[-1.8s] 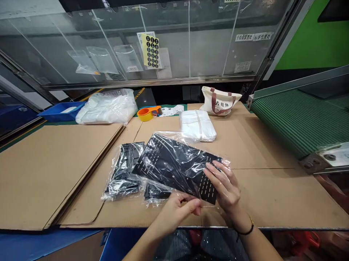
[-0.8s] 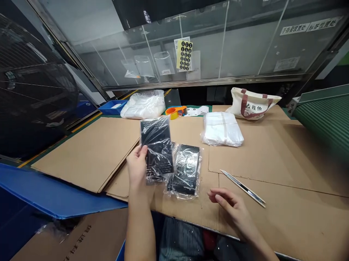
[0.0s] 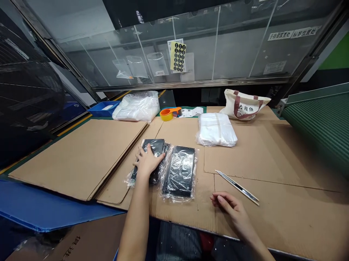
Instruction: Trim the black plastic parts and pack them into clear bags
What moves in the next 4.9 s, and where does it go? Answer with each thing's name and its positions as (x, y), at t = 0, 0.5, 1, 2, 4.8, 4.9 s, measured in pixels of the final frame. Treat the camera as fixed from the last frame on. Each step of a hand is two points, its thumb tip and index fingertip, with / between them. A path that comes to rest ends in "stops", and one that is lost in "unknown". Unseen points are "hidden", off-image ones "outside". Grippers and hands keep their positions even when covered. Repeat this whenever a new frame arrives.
black slotted plastic panel: hidden hidden hidden hidden (258, 136) (227, 154)
left hand: (164, 151)/(148, 144) (163, 156)/(151, 146) (162, 157)/(152, 146) (190, 183)/(187, 165) unknown
right hand: (218, 197)/(212, 197) (218, 197)/(212, 197) (217, 197)/(212, 197) (217, 196)/(210, 198) (289, 162)/(278, 135) (243, 181)/(232, 160)

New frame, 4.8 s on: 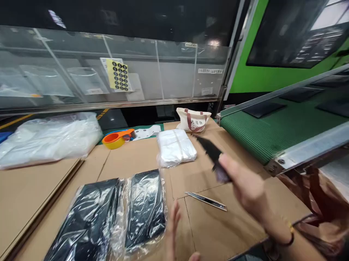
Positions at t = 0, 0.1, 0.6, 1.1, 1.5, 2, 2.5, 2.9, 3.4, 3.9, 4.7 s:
black slotted plastic panel: (213, 156) (193, 182) (192, 204) (203, 222) (200, 215) (201, 220) (198, 210) (196, 206) (195, 208) (188, 212) (187, 198)
right hand: (237, 173)/(226, 155) (213, 206)/(198, 189) (228, 187)/(220, 176) (228, 195)/(220, 194) (226, 191)/(222, 192) (225, 196)/(220, 196) (225, 189)/(218, 191) (221, 187)/(216, 189) (226, 188)/(215, 192) (219, 196)/(207, 200) (212, 209)/(226, 178)

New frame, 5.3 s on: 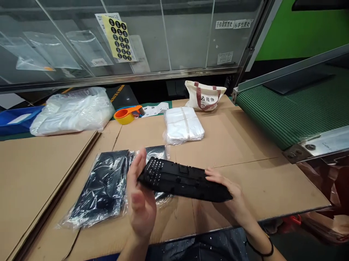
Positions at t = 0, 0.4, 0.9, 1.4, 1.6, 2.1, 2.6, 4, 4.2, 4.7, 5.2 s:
black slotted plastic panel: (184, 181) (228, 153) (232, 156) (226, 154) (218, 148) (197, 148) (209, 159) (180, 185) (199, 162) (209, 151) (154, 171)
clear plastic bag: hidden hidden hidden hidden hidden (179, 131) (176, 131) (166, 174) (195, 161) (208, 149) (156, 173)
left hand: (132, 186)/(139, 154) (176, 130)/(178, 132) (175, 136)/(175, 136) (180, 130)/(177, 130) (183, 131)/(180, 130) (182, 125)/(180, 127) (175, 132)/(172, 133) (195, 178)/(201, 173) (207, 195)/(210, 187) (201, 217)/(188, 177) (154, 194)/(154, 190)
right hand: (213, 188)/(206, 179) (233, 175)/(229, 174) (237, 178)/(232, 179) (232, 176)/(227, 175) (224, 169)/(220, 168) (206, 163)/(204, 168) (223, 175)/(217, 180) (200, 196)/(198, 193) (208, 186)/(208, 186) (204, 181)/(202, 170) (174, 199)/(161, 195)

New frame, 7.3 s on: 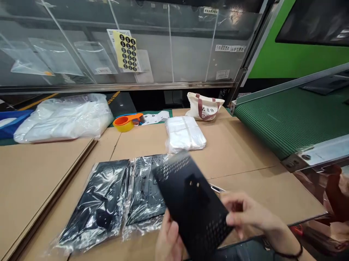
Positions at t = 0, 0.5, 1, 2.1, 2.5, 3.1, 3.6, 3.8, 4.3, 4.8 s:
black slotted plastic panel: (192, 203) (189, 236) (190, 251) (189, 259) outside (202, 243) (188, 208) (200, 207) (214, 212) (217, 202)
silver utility knife: (219, 190) (211, 182) (207, 217) (209, 228) (208, 225) (217, 185) hidden hidden hidden hidden
left hand: (172, 219)/(175, 202) (181, 229)/(196, 245) (184, 240)/outside (182, 252)/outside (182, 247)/outside (170, 231)/(177, 215) (189, 224)/(182, 204) (184, 228)/(188, 210) (168, 223)/(176, 212) (170, 209)/(179, 202)
right hand: (228, 222)/(221, 219) (212, 186)/(210, 186) (220, 223)/(201, 209) (232, 237)/(209, 215) (231, 234)/(208, 212) (218, 188)/(210, 181) (230, 189)/(214, 192) (233, 191)/(224, 192) (237, 182)/(229, 191) (245, 182)/(235, 185)

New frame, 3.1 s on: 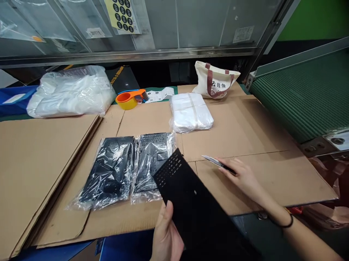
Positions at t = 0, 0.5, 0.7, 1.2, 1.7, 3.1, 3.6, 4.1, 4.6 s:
black slotted plastic panel: (201, 212) (189, 182) (201, 183) (215, 188) (219, 180) (194, 178) (194, 177) (199, 178) (246, 144)
silver utility knife: (220, 165) hidden hidden hidden hidden hidden hidden hidden (224, 172)
left hand: (172, 200)/(179, 188) (189, 196)/(183, 179) (184, 200)/(189, 185) (168, 194)/(177, 186) (171, 183)/(180, 177) (164, 192)/(144, 170) (170, 193)/(147, 172) (173, 191)/(154, 162) (183, 123)/(185, 120)
right hand: (221, 167)/(214, 160) (235, 169)/(217, 170) (238, 171)/(228, 171) (244, 163)/(233, 170) (253, 163)/(241, 165) (226, 184)/(244, 160) (224, 179)/(241, 152) (229, 183)/(222, 168) (254, 169)/(247, 166)

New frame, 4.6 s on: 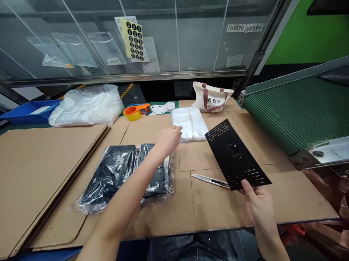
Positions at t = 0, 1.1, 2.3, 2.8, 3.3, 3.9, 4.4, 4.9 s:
black slotted plastic panel: (236, 156) (233, 159) (198, 144) (205, 156) (202, 160) (198, 166) (202, 159) (193, 155)
clear plastic bag: hidden hidden (182, 130) (182, 130) (183, 135) (182, 142) (187, 139) (194, 153)
left hand: (179, 134)/(181, 132) (184, 131)/(182, 131) (186, 123)/(184, 123) (182, 127)/(179, 129) (179, 135)/(181, 137) (190, 148)/(194, 150) (199, 155)/(202, 154) (212, 171)/(215, 170)
right hand: (242, 180)/(238, 177) (240, 181)/(235, 179) (204, 159)/(205, 168) (219, 165)/(220, 173) (214, 174)/(211, 174) (211, 179)/(210, 179) (211, 178)/(209, 179) (203, 178)/(207, 178)

